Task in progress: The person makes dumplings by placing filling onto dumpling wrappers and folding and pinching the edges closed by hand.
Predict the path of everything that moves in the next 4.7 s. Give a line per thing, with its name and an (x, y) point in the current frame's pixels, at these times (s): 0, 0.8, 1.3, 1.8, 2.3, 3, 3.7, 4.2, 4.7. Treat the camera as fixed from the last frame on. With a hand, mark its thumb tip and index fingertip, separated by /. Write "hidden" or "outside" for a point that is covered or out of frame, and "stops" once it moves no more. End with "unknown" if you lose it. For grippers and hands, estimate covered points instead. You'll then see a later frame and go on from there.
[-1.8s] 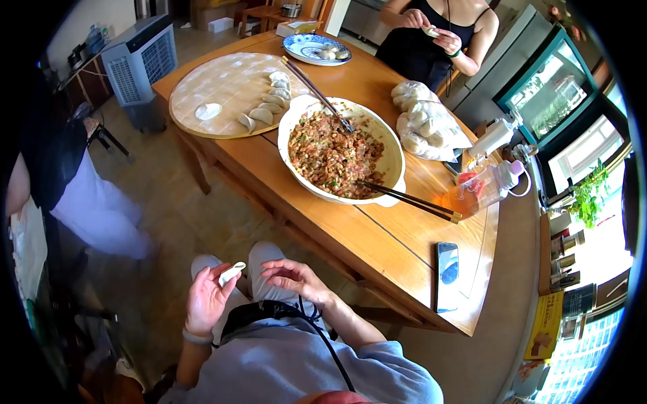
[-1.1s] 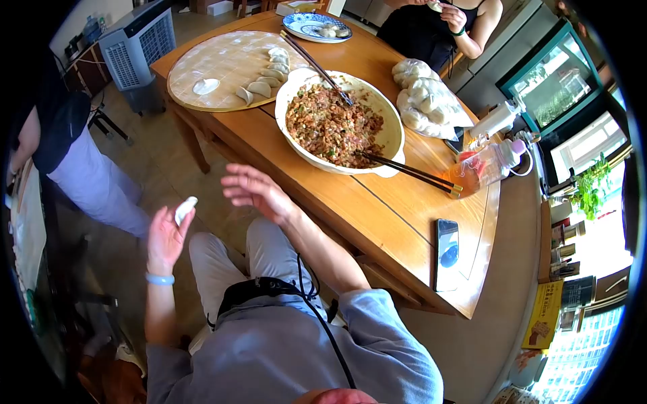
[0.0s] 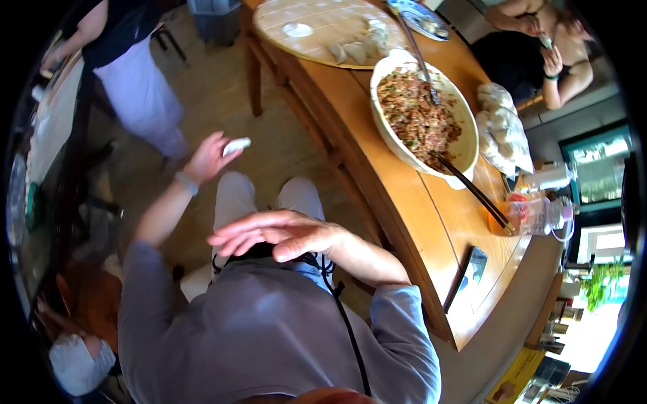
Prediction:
folded white dumpling: (237, 146) (263, 209) (251, 146) (234, 162) (215, 154) (259, 205) (272, 205) (294, 190) (292, 199)
left hand: (218, 134)/(236, 140) (240, 193)/(262, 201) (231, 134)/(251, 139) (211, 146)/(237, 154) (193, 138)/(216, 144) (237, 188)/(261, 197) (248, 186)/(273, 197) (272, 162)/(301, 180) (269, 165)/(297, 184)
right hand: (282, 260)/(220, 227) (314, 207)/(299, 186) (347, 159)/(313, 145) (343, 191)/(279, 192) (389, 254)/(282, 266) (288, 226)/(288, 194) (280, 232)/(287, 189) (278, 207)/(291, 146) (278, 196)/(280, 154)

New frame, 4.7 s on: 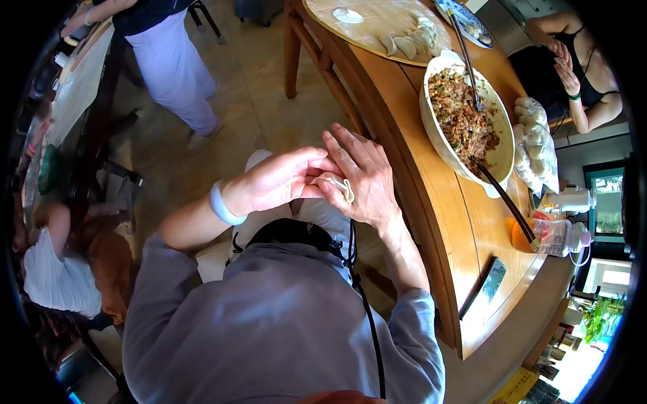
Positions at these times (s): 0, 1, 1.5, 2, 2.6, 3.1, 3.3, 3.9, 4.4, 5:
folded white dumpling: (337, 185) (320, 158) (333, 143) (339, 151) (339, 161) (320, 139) (334, 64) (391, 17) hidden hidden
left hand: (317, 147)/(342, 170) (313, 125)/(342, 143) (308, 119)/(329, 117) (350, 162)/(360, 106) (337, 171)/(355, 131) (310, 180)/(297, 73) (253, 152)/(266, 82) (219, 181)/(214, 158) (219, 170)/(216, 145) (228, 166)/(229, 142)
right hand: (322, 180)/(330, 137) (324, 161)/(329, 113) (326, 153)/(333, 130) (333, 165)/(329, 136) (339, 159)/(321, 147) (317, 153)/(312, 125) (325, 76)/(332, 57) (383, 24)/(389, 21) (352, 13)/(360, 11) (349, 8)/(352, 0)

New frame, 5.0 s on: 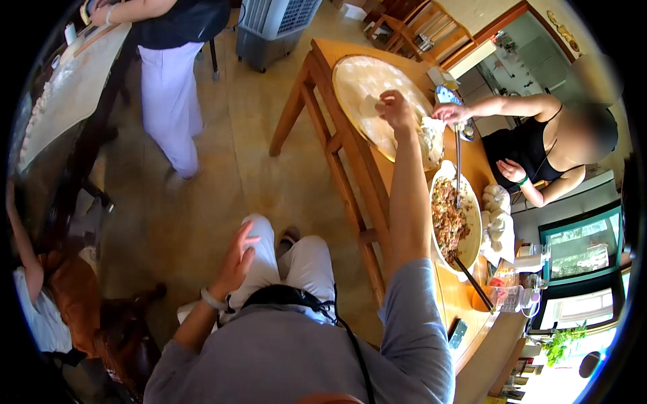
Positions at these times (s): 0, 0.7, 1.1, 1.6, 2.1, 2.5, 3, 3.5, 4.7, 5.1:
round dumpling wrapper: (382, 107) (331, 228) (360, 245) (386, 272) (401, 284) (411, 261) (422, 245) (427, 242) (468, 235) (467, 240)
pair of dark gold-tipped chopsticks: (474, 284) (474, 284) (474, 284) (474, 284) (474, 284) (482, 272) (483, 273) (479, 270) (492, 256) (498, 257)
left hand: (252, 248)/(252, 223) (334, 215)/(336, 209) (363, 230)/(367, 224) (378, 260)/(374, 259) (397, 275)/(405, 271) (406, 256)/(414, 249) (415, 241)/(424, 230) (419, 238)/(429, 226) (463, 219)/(471, 224) (462, 224)/(469, 230)
right hand: (376, 106)/(380, 98) (348, 223)/(344, 209) (368, 235)/(371, 231) (391, 261)/(391, 256) (445, 295)/(451, 284) (490, 261)/(479, 261) (492, 271)/(486, 267) (486, 269)/(480, 263) (509, 261)/(502, 255) (519, 265)/(511, 257)

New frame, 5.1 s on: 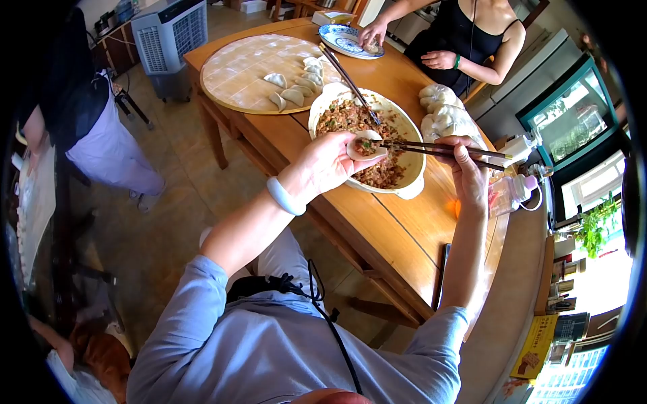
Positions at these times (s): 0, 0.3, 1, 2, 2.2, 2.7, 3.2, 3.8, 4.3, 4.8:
round dumpling wrapper: (365, 146) (364, 147) (347, 139) (338, 139) (345, 144) (349, 147) (348, 147) (344, 149) (328, 165) (314, 196)
pair of dark gold-tipped chopsticks: (439, 150) (438, 149) (440, 146) (430, 149) (420, 155) (423, 156) (428, 155) (431, 180) (424, 201) (424, 201)
left hand: (354, 132)/(374, 135) (352, 132)/(373, 132) (336, 129)/(355, 129) (326, 128)/(344, 124) (333, 133)/(352, 129) (334, 133)/(354, 132) (335, 133)/(355, 132) (331, 135)/(349, 133) (313, 153)/(335, 148) (294, 181)/(321, 179)
right hand: (462, 144)/(447, 140) (469, 147)/(452, 142) (473, 144)/(457, 144) (465, 147)/(450, 144) (453, 143)/(436, 144) (455, 148)/(440, 147) (461, 146)/(445, 145) (433, 164)/(422, 169) (371, 228)/(382, 220) (328, 225)/(320, 210)

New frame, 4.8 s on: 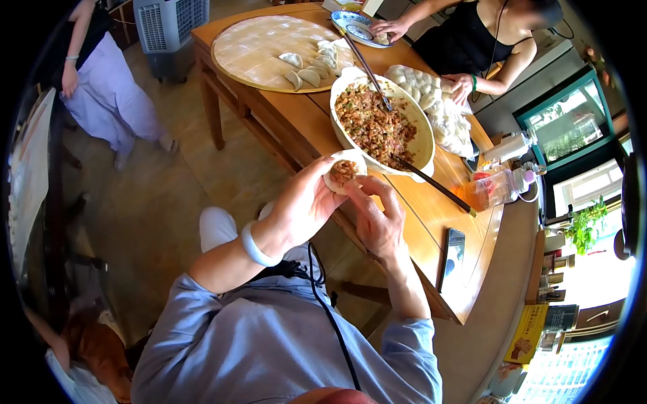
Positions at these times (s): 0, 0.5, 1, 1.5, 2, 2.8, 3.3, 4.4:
round dumpling wrapper: (345, 172) (346, 181) (345, 186) (347, 187) (349, 190) (363, 199) (388, 210) (379, 226)
left hand: (327, 155)/(353, 156) (338, 169)/(357, 168) (351, 176)/(359, 153) (346, 178)/(352, 151) (348, 184)/(356, 159) (355, 194)/(362, 161) (372, 214)/(365, 178) (395, 228)/(384, 188)
right hand: (354, 202)/(352, 186) (360, 195)/(364, 186) (358, 192)/(363, 184) (367, 186)/(368, 176) (362, 193)/(360, 182) (373, 201)/(375, 189) (402, 209)/(397, 203) (388, 224)/(383, 213)

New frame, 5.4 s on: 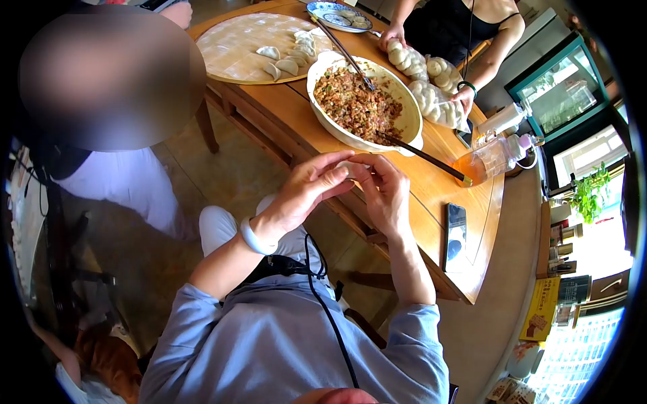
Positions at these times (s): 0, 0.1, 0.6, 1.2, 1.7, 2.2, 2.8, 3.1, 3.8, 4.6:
round dumpling wrapper: (346, 170) (346, 165) (356, 182) (342, 179) (345, 171) (349, 176) (341, 185) (335, 180) (317, 167) (316, 173)
left hand: (342, 169)/(350, 149) (329, 162)/(348, 154) (332, 165)/(357, 173) (330, 150)/(354, 159) (320, 142)/(347, 144) (348, 192)/(334, 138) (345, 187)/(352, 146) (344, 189)/(329, 130) (289, 151)/(322, 157) (294, 154)/(326, 159)
right hand: (356, 171)/(356, 158) (343, 180)/(355, 151) (334, 184)/(359, 133) (347, 175)/(345, 138) (336, 181)/(355, 137) (344, 183)/(341, 167) (332, 198)/(324, 185) (331, 189)/(324, 168) (341, 171)/(336, 159) (334, 177)/(333, 168)

